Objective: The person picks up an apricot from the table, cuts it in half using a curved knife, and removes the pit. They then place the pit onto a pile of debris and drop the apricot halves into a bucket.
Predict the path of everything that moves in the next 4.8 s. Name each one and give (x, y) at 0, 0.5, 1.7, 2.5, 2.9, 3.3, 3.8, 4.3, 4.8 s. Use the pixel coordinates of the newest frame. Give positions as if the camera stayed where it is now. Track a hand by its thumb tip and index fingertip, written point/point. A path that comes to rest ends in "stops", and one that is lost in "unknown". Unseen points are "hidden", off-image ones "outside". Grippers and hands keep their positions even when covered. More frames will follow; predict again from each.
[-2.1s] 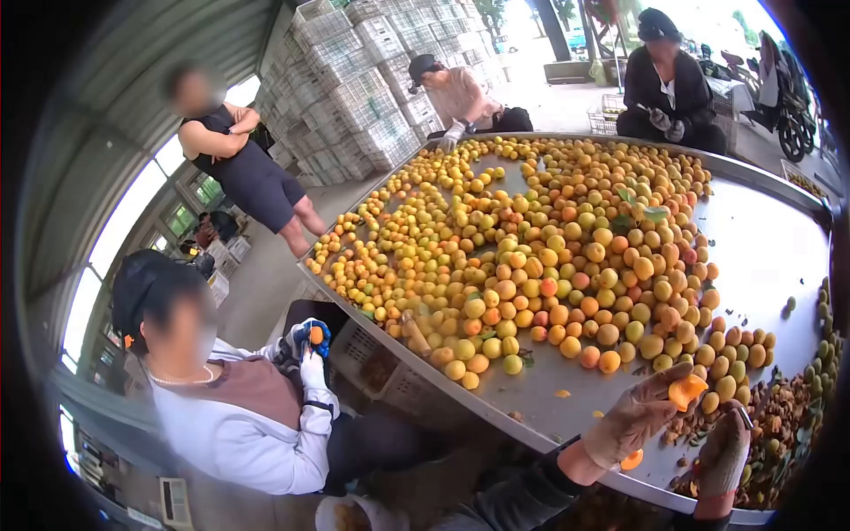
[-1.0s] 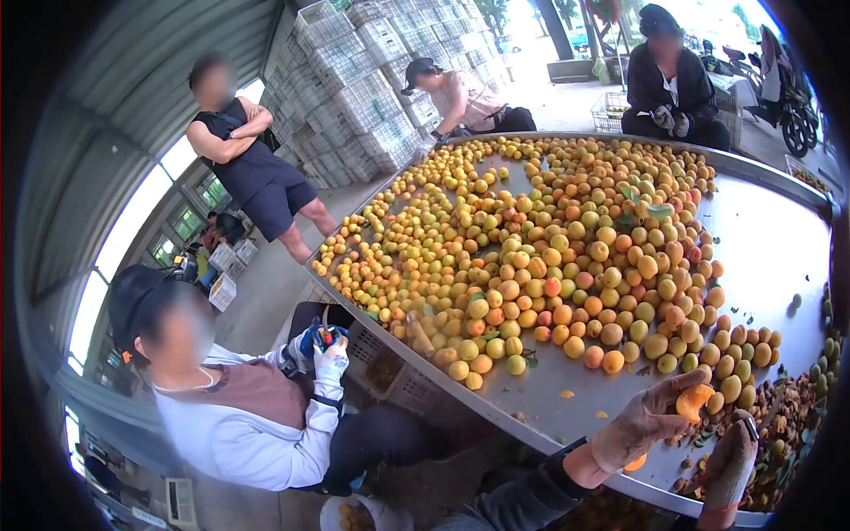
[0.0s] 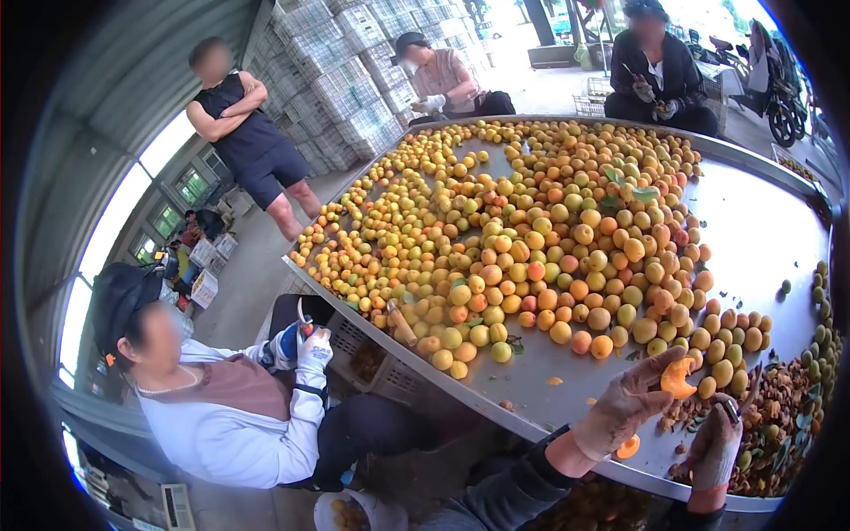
large orange apricot half: (676, 380) (674, 371) (668, 358) (668, 364) (672, 368) (674, 369) (675, 369) (676, 378) (669, 413)
curved knife: (737, 406) (724, 401) (721, 404) (718, 404) (716, 404) (715, 404) (713, 404) stops
left hand: (669, 401)/(685, 351) (663, 391)/(676, 343) (657, 372)/(666, 338) (659, 378)/(666, 338) (658, 379)/(670, 339) (661, 385)/(670, 338) (663, 376)/(674, 340) (657, 391)/(676, 344) (641, 419)/(680, 367)
right hand: (715, 409)/(714, 402) (704, 404)/(701, 398) (697, 408)/(694, 400) (694, 410)/(692, 402) (693, 409)/(691, 402) (690, 409)/(689, 402) (690, 408)/(688, 401) (688, 409)/(686, 403) (685, 409)/(681, 403)

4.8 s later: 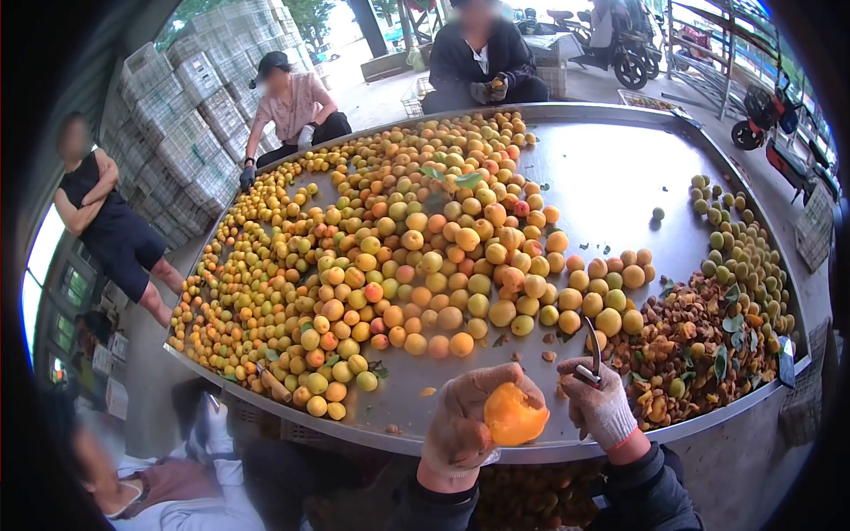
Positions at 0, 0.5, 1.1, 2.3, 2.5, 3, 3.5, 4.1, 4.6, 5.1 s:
large orange apricot half: (513, 416) (499, 505) hidden (499, 511) (499, 457) (517, 399) (522, 384) (524, 377) stops
left hand: (474, 434)/(513, 361) outside/(512, 481) outside outside/(512, 519) (458, 477)/(524, 413) (486, 414)/(525, 356) (495, 402)/(525, 351) (498, 394)/(526, 346) stops

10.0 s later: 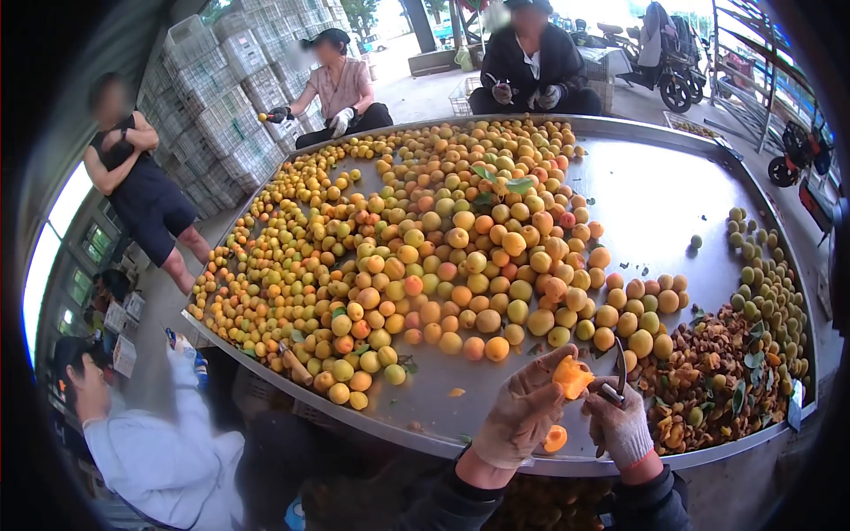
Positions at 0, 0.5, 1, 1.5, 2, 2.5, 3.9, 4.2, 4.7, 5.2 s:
large orange apricot half: (572, 378) (571, 378) (571, 378) (572, 379) (576, 378) (572, 377) (534, 420) (527, 507) hidden hidden
left hand: (557, 392)/(572, 350) (550, 388)/(567, 348) (550, 388)/(567, 350) (551, 389)/(570, 351) (555, 387)/(571, 350) (548, 386)/(566, 348) (492, 429)/(546, 369) (444, 528)/(544, 485) outside outside

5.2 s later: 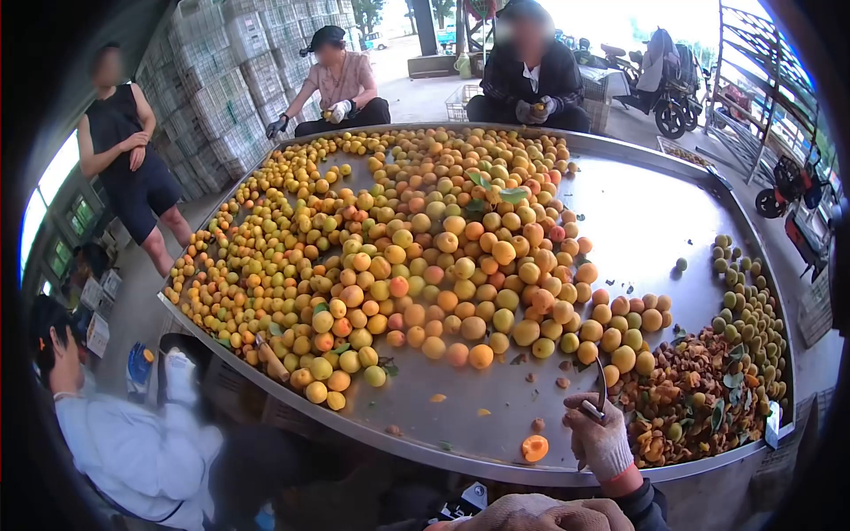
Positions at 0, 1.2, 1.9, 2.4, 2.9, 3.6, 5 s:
small red-blushed apricot half: (534, 449) (534, 449) (534, 449) (536, 448) (574, 395) (586, 403) (588, 402)
curved knife: (600, 401) (639, 388) (655, 382) (655, 383) (627, 391) stops
left hand: outside (551, 398)/(547, 372) (546, 433)/(529, 426) (537, 439)/(538, 432) (566, 394)/(568, 378) (587, 418)/(589, 378) (594, 423)/(586, 372)
right hand: (571, 416)/(570, 407) (609, 397)/(603, 391) (628, 388)/(624, 381) (628, 389)/(624, 381) (596, 403)/(599, 388) (597, 407)/(595, 404) (607, 407)/(597, 417)

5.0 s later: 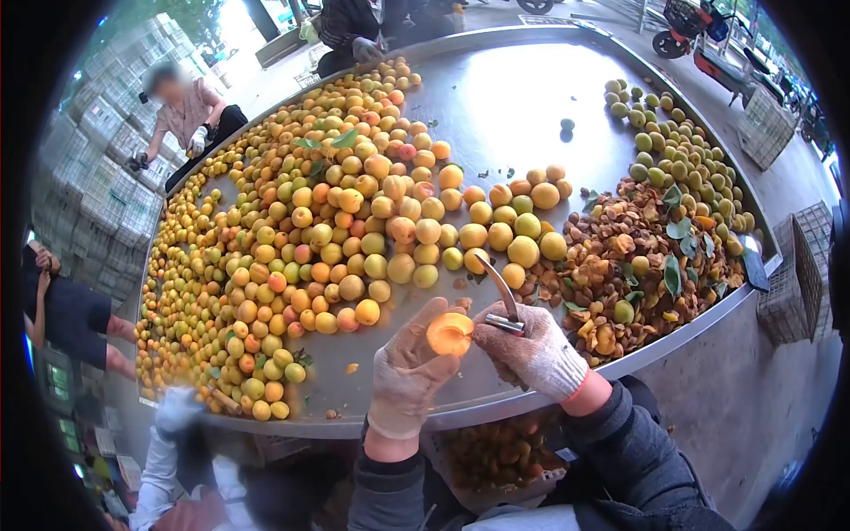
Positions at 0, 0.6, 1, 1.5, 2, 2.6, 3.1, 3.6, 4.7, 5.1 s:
small red-blushed apricot half: (450, 335) (458, 346) (444, 341) (417, 317) (417, 317) (422, 320) (425, 320) (420, 319) (422, 326) (406, 318)
curved knife: (509, 308) (499, 314) (502, 310) (513, 298) (475, 339) (470, 345) (462, 354) (461, 354) (477, 345) (490, 334)
left hand: (463, 359)/(439, 299) (470, 360)/(453, 319) (460, 358)/(435, 313) (384, 324)/(431, 303) (387, 327)/(424, 305) (398, 334)/(427, 307) (407, 331)/(426, 305) (396, 333)/(423, 307) (395, 339)/(429, 305) (374, 325)/(422, 303)
right hand: (478, 332)/(477, 345) (472, 345)/(476, 344) (470, 344)/(473, 348) (484, 323)/(484, 323) (477, 350)/(471, 343) (474, 355)/(466, 344) (469, 357)/(464, 347) (468, 359)/(462, 348) (475, 356)/(471, 347) (473, 366)/(465, 364)

